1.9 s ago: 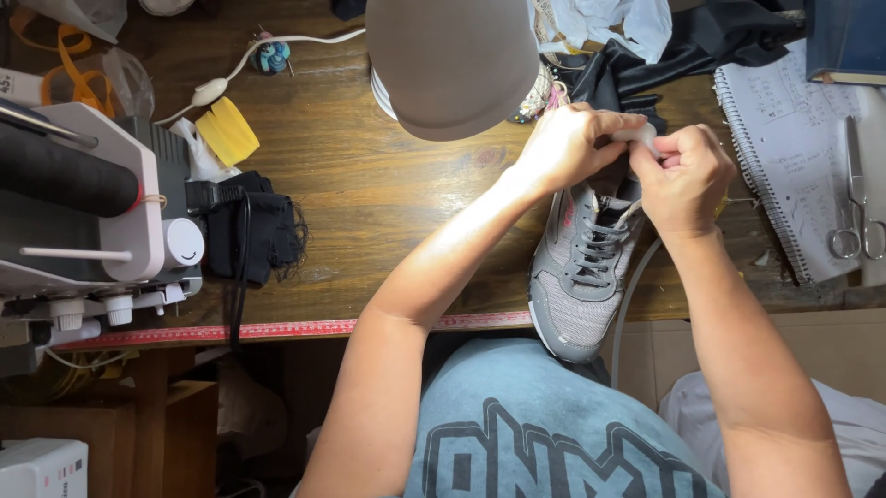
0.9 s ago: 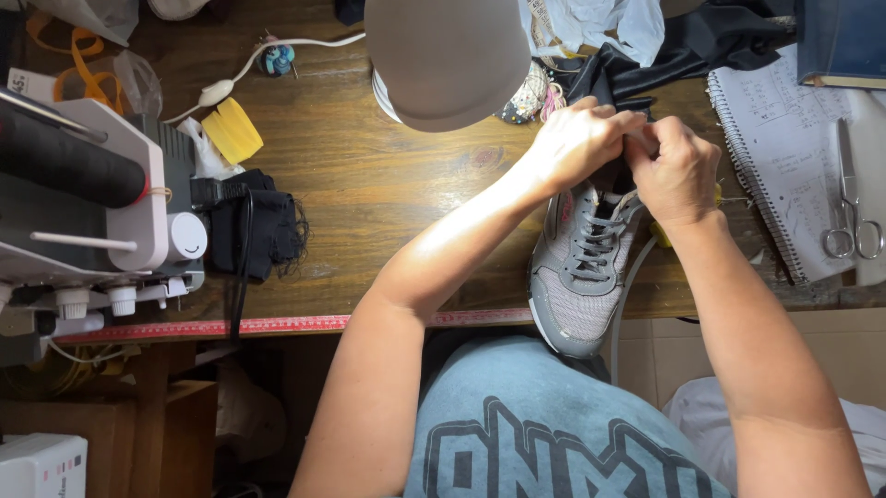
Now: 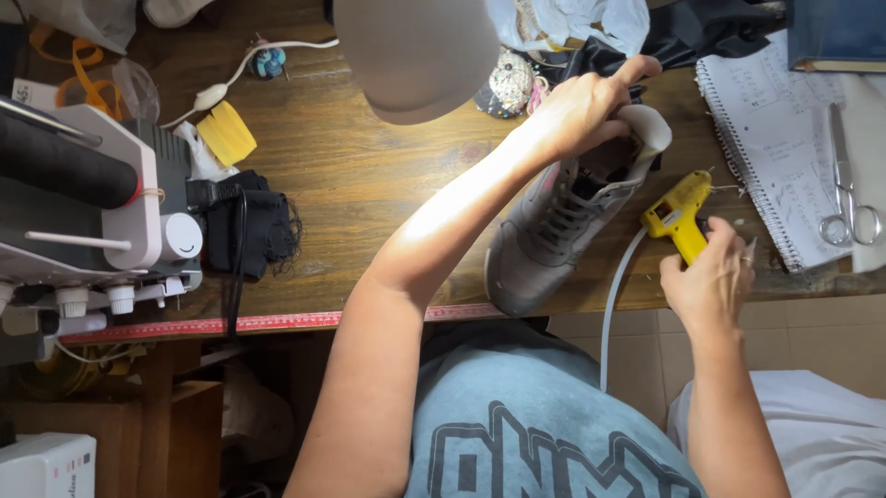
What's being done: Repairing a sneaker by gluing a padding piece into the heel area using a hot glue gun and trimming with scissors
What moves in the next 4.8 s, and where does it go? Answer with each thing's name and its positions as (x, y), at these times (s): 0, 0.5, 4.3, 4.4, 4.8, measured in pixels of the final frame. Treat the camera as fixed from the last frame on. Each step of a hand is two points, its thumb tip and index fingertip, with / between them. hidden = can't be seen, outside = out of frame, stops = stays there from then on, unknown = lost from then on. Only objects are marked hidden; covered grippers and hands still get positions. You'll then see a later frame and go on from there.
gray sneaker: (565, 221) (565, 212) (594, 230) (592, 232) (585, 238)
yellow hot glue gun: (678, 212) (847, 209) (813, 194) (813, 192) (797, 202)
black cloth piece: hidden hidden (628, 289) (625, 292) (611, 302)
white heel padding: (649, 126) (656, 153) (651, 178) (646, 180) (634, 188)
left hand: (613, 128)/(652, 63) (604, 136)/(645, 126) (634, 243)/(635, 229) (628, 243)/(642, 227) (608, 251)/(632, 231)
right hand: (673, 261)/(712, 219) (769, 212)/(770, 210) (855, 170)/(779, 181) (776, 244)/(784, 225) (760, 246)/(754, 220)

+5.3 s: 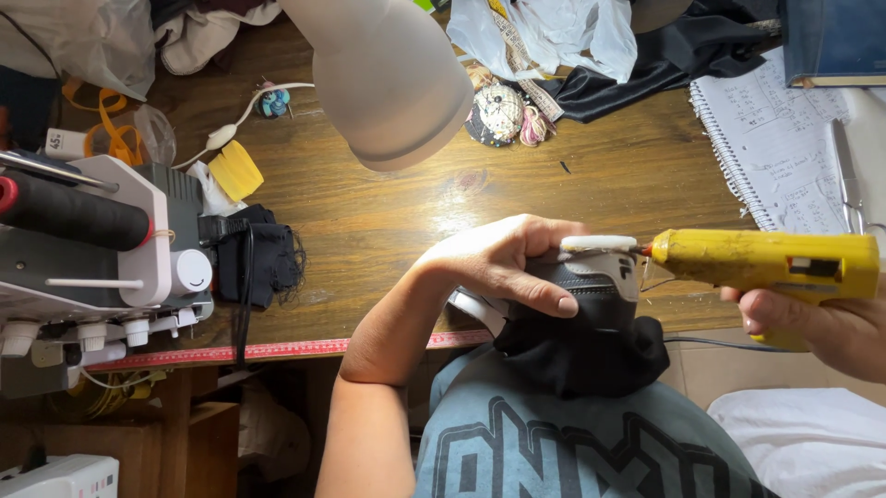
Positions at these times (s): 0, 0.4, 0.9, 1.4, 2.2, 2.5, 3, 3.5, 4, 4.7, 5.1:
gray sneaker: (561, 288) (559, 295) (562, 299) (535, 272) (506, 266) (494, 268) (492, 266) (490, 265) (484, 263) stops
yellow hot glue gun: (768, 263) (770, 287) (762, 292) (694, 216) (640, 182) stops
black cloth piece: (584, 357) (590, 368) (593, 374) (598, 366) (582, 354) (569, 367) (571, 369) (569, 369) stops
white heel padding: (598, 243) (589, 255) (593, 263) (596, 256) (597, 271) (590, 288) (592, 300) stops
left hand: (569, 307)/(604, 273) (570, 332)/(619, 269) (575, 331)/(620, 280) (597, 323)/(594, 249) (596, 333)/(591, 284) (582, 353)/(584, 313) (585, 357)/(576, 333) (581, 320)/(559, 318) (585, 310)/(568, 311) (594, 311)/(566, 313) (585, 315)/(573, 317)
right hand: (746, 294)/(732, 295) (748, 317)/(706, 311) (735, 323)/(719, 333) (682, 250)/(720, 206) (630, 217)/(616, 224) (608, 274)/(596, 278) (615, 295)/(597, 295) (613, 304)/(597, 302) (613, 310)/(600, 304) (604, 311)/(598, 306) (624, 303)/(599, 297)

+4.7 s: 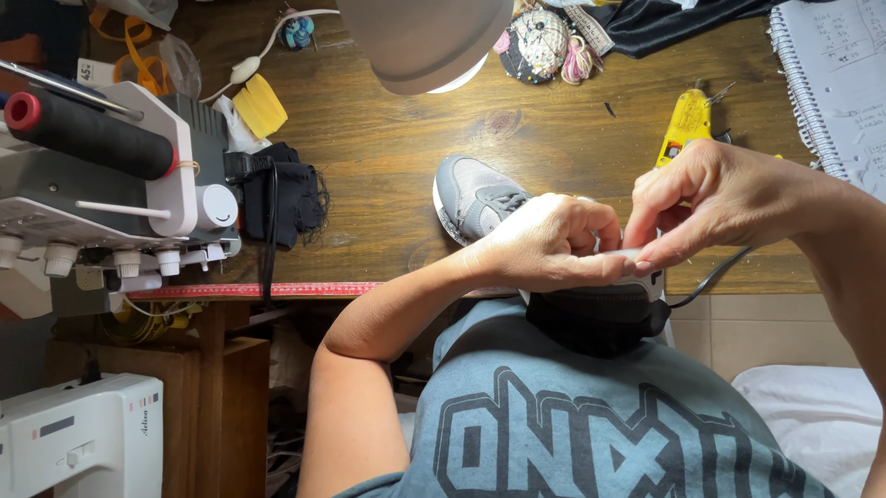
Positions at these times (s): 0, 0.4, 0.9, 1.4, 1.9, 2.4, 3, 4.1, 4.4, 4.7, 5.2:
gray sneaker: (507, 209) (512, 213) (515, 213) (523, 217) (542, 209) (544, 204) (541, 205) (546, 202) (539, 202) (529, 204) (516, 208)
white heel padding: (630, 260) (634, 263) (628, 270) (616, 275) (611, 268) (606, 269) (600, 271) (597, 261) (595, 261) (605, 268) (609, 268)
left hand: (635, 266)/(602, 267) (622, 271)/(608, 273) (619, 278)/(605, 279) (607, 285)/(600, 280) (597, 277)/(590, 282) (595, 275)/(585, 282) (589, 277)/(575, 282) (595, 268)/(572, 277) (588, 269)/(571, 273) (590, 276)/(577, 277) (596, 276)/(588, 282)
right hand: (644, 269)/(637, 264) (667, 261)/(640, 254) (663, 269)/(636, 256) (652, 277)/(635, 262) (643, 275)/(622, 254) (640, 272)/(622, 256) (633, 274)/(617, 259) (617, 267)/(617, 257) (618, 266)/(613, 252) (631, 268)/(614, 253) (649, 264)/(621, 261)

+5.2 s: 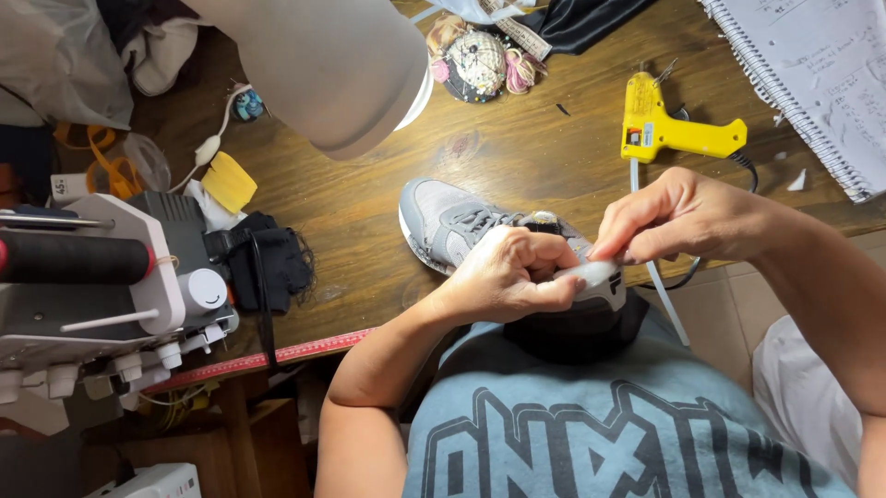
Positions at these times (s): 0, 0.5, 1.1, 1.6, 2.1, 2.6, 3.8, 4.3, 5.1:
gray sneaker: (485, 232) (487, 231) (485, 231) (478, 222) (497, 244) (461, 238) (470, 252) stops
black cloth piece: (576, 339) (575, 338) (572, 342) (577, 316) (620, 288) (542, 231) stops
white heel padding: (588, 273) (588, 270) (589, 276) (583, 229) (603, 213) (532, 154) (531, 147) (511, 141) (515, 139)
left hand: (576, 285)/(570, 291) (573, 285)/(570, 290) (572, 289)/(571, 286) (569, 254)/(544, 259) (611, 239)/(589, 239) (534, 195)/(527, 180) (518, 147)/(503, 107) (509, 154)/(492, 110) (513, 152)/(518, 140)
right hand: (628, 259)/(600, 262) (625, 238)/(592, 256) (620, 256)/(594, 255) (625, 193)/(602, 174) (630, 214)/(625, 185) (601, 120)/(586, 121) (543, 154)/(547, 168) (518, 138)/(506, 138) (519, 131)/(517, 126)

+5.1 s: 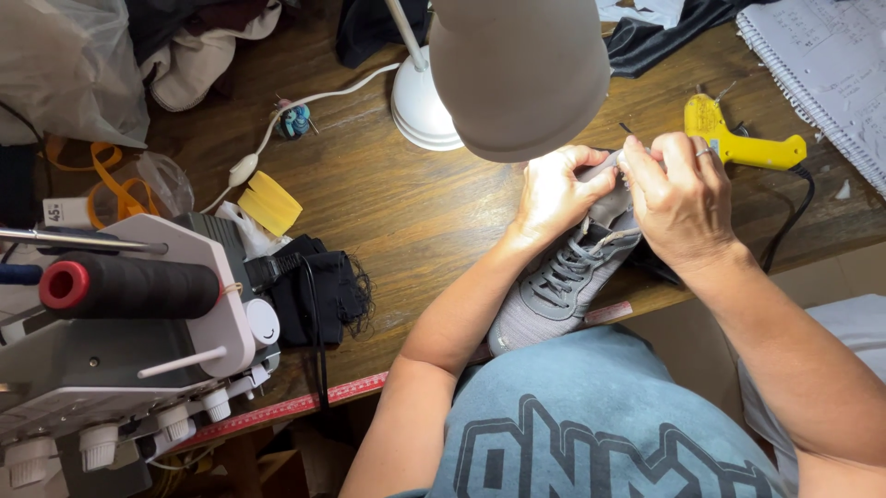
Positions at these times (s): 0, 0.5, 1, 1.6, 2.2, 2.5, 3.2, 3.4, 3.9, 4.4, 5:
gray sneaker: (568, 273) (564, 269) (566, 268) (570, 274) (572, 274) (565, 269) (565, 268) (566, 261) (558, 252) (562, 245) (566, 243)
white heel padding: (617, 160) (638, 165) (629, 159) (650, 167) (644, 167) (653, 175) (653, 164) (656, 184) (628, 152) (625, 144) (631, 152)
left hand: (611, 173)/(607, 162) (616, 174)/(605, 156) (616, 170)/(606, 155) (611, 176)/(627, 149) (603, 173)/(625, 128) (645, 174)/(666, 165) (656, 184)/(678, 187) (659, 180)/(664, 176) (628, 156)/(640, 147) (630, 141)/(636, 141) (633, 148)/(642, 145)
right hand: (633, 152)/(631, 147) (623, 174)/(657, 149) (623, 154)/(639, 140) (635, 150)/(693, 114) (649, 183)/(702, 169) (647, 187)/(691, 178) (650, 191)/(691, 188) (651, 194)/(696, 192) (884, 159)/(878, 178) (624, 153)/(641, 160) (638, 155)/(642, 154)

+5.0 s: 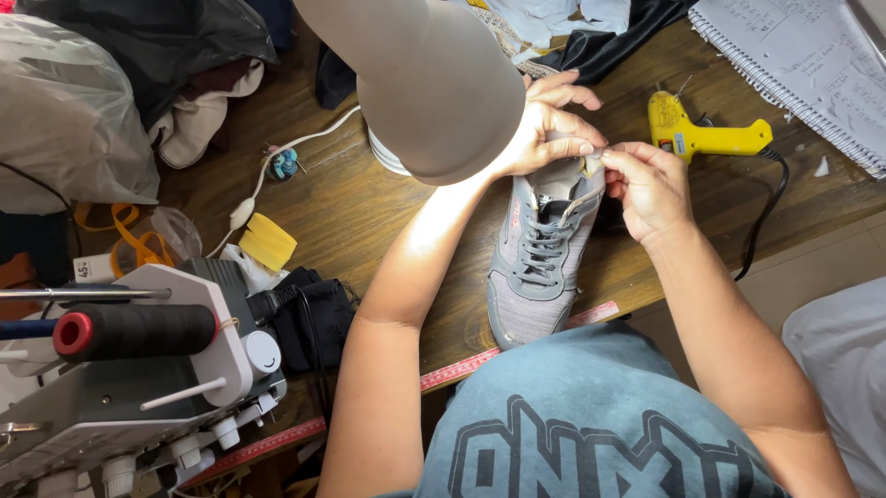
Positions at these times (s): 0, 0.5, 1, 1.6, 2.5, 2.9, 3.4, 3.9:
white heel padding: (592, 155) (589, 149) (580, 139) (570, 137) (568, 134) (551, 127) (539, 134) hidden
left hand: (590, 151)/(601, 146) (588, 149)/(594, 142) (583, 140)/(577, 129) (573, 133)/(570, 134) (566, 129)/(575, 117) (545, 143)/(550, 80) (561, 124)/(538, 120) (545, 145)/(513, 130)
right hand: (602, 156)/(606, 155) (596, 149)/(597, 148) (587, 141)/(589, 142) (575, 170)/(598, 150) (572, 144)/(582, 144) (582, 142)/(586, 130) (547, 127)/(545, 121) (556, 136)/(553, 128)

